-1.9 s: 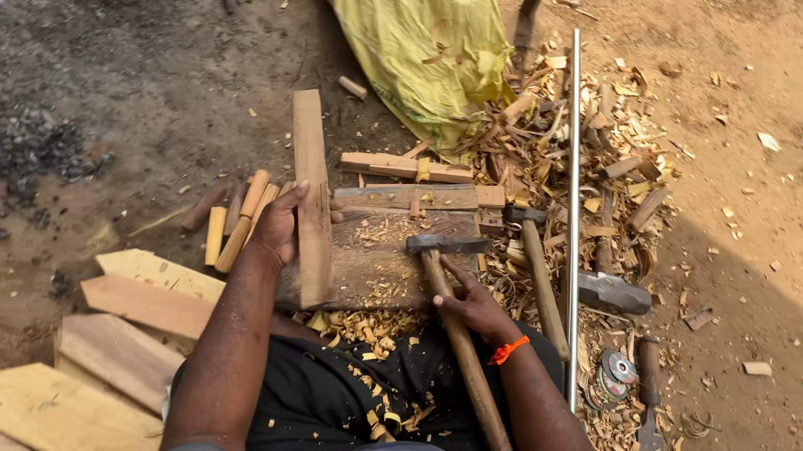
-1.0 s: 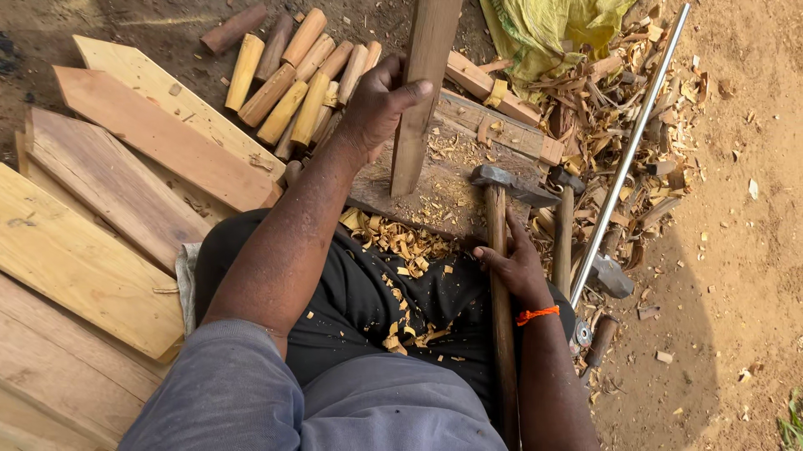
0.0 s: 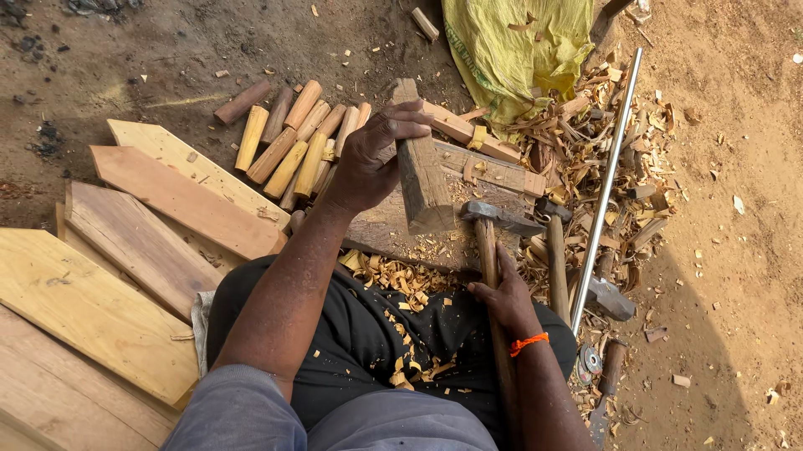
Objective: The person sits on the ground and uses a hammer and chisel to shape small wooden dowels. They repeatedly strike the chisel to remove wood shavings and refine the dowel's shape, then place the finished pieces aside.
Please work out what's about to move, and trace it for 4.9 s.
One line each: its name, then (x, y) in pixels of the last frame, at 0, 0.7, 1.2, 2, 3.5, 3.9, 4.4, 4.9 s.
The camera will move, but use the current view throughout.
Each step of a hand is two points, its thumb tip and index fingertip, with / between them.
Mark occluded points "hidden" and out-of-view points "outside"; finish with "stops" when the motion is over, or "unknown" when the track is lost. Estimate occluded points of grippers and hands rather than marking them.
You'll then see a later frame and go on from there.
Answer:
long brown wooden slat: (419, 163) (375, 124) (386, 127) (383, 166) (397, 155) (385, 139) (416, 150) (423, 149)
adze with wooden handle: (494, 301) (492, 299) (496, 294) (503, 297) (659, 276) (476, 249) (539, 234) (692, 238)
left hand: (425, 152)/(426, 136) (345, 92)/(369, 87) (359, 95)/(368, 75) (393, 150)/(403, 111) (418, 119)/(393, 73) (364, 95)/(395, 88) (402, 101)/(428, 106) (409, 105)/(437, 102)
right hand: (471, 288)/(502, 241) (469, 289)/(500, 244) (472, 284)/(504, 238) (488, 294)/(508, 243) (539, 302)/(590, 221) (464, 276)/(475, 211) (507, 279)/(543, 207) (552, 282)/(669, 201)

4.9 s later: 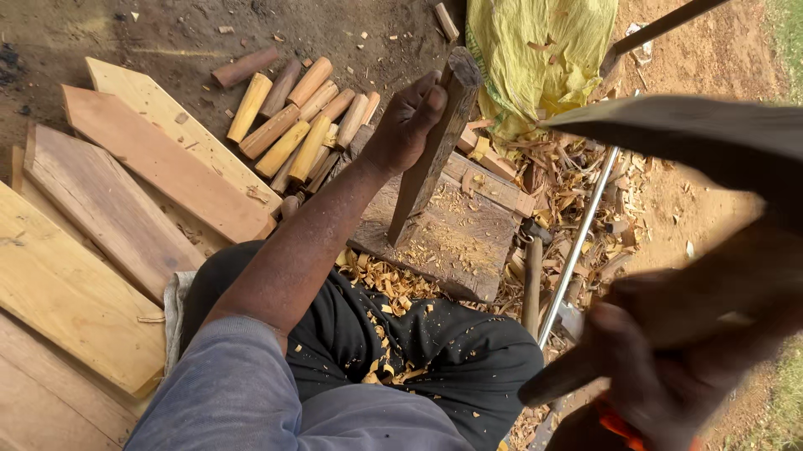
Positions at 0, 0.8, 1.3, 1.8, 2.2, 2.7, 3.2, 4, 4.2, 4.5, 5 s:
long brown wooden slat: (434, 148) (436, 146) (427, 143) (432, 137) (422, 121) (422, 129) (423, 136) (424, 139) (421, 136) (426, 142) (410, 132)
adze with wooden handle: (709, 282) (528, 256) (480, 272) (707, 385) (473, 250) (531, 228) (518, 250) (548, 232) (464, 264) (663, 345) (461, 252)
left hand: (432, 100)/(455, 102) (432, 97)/(447, 104) (434, 91)/(449, 102) (443, 90)/(442, 103) (429, 70)/(438, 83) (415, 77)/(426, 83) (430, 87)/(438, 88) (423, 93)/(431, 97) (428, 85)/(429, 91) (433, 98)/(444, 86) (407, 70)/(424, 65)
right hand: (558, 304)/(692, 243) (504, 284)/(555, 209) (466, 280)/(496, 227) (586, 303)/(685, 233) (459, 281)/(478, 219) (477, 277)/(487, 218) (506, 290)/(537, 222) (514, 264)/(565, 191) (461, 287)/(470, 219) (612, 300)/(692, 243) (456, 287)/(464, 227)

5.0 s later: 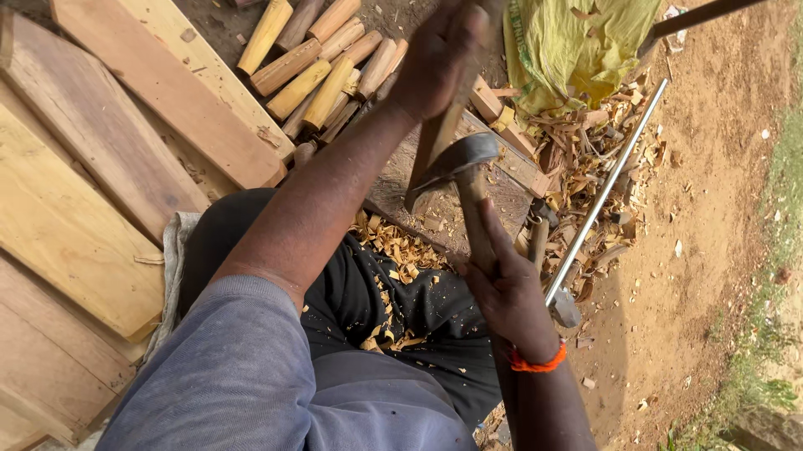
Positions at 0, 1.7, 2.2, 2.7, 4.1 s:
long brown wooden slat: (449, 100) (429, 103) (419, 109) (425, 86) (439, 95)
adze with wooden handle: (482, 238) (507, 231) (606, 236) (463, 267) (717, 275)
left hand: (466, 29)/(478, 28) (455, 36)/(443, 53) (441, 38)/(437, 47) (457, 12)/(443, 13) (481, 50)/outside
right hand: (469, 273)/(492, 213) (489, 269)/(514, 207) (532, 268)/(609, 205) (453, 280)/(479, 228) (581, 264)/(626, 228)

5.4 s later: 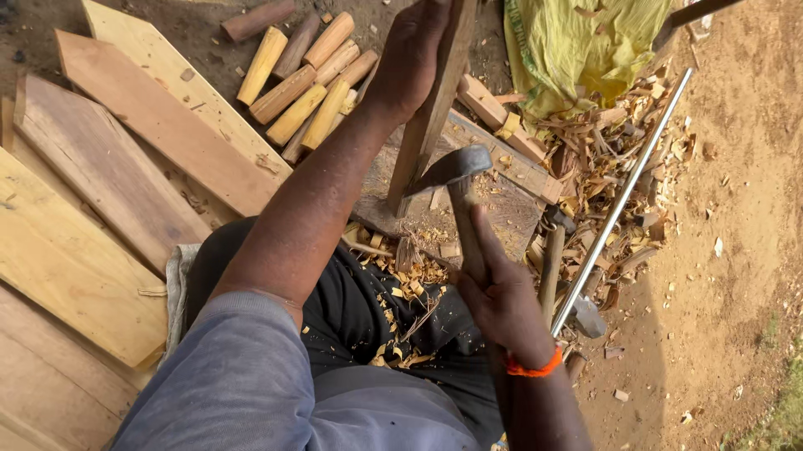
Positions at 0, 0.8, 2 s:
adze with wooden handle: (474, 251) (700, 332) (675, 340)
left hand: outside/(450, 26) (443, 25)/(466, 35) (444, 16)/(461, 40)
right hand: (464, 278)/(491, 208) (630, 281)/(661, 265) (567, 280)/(623, 237)

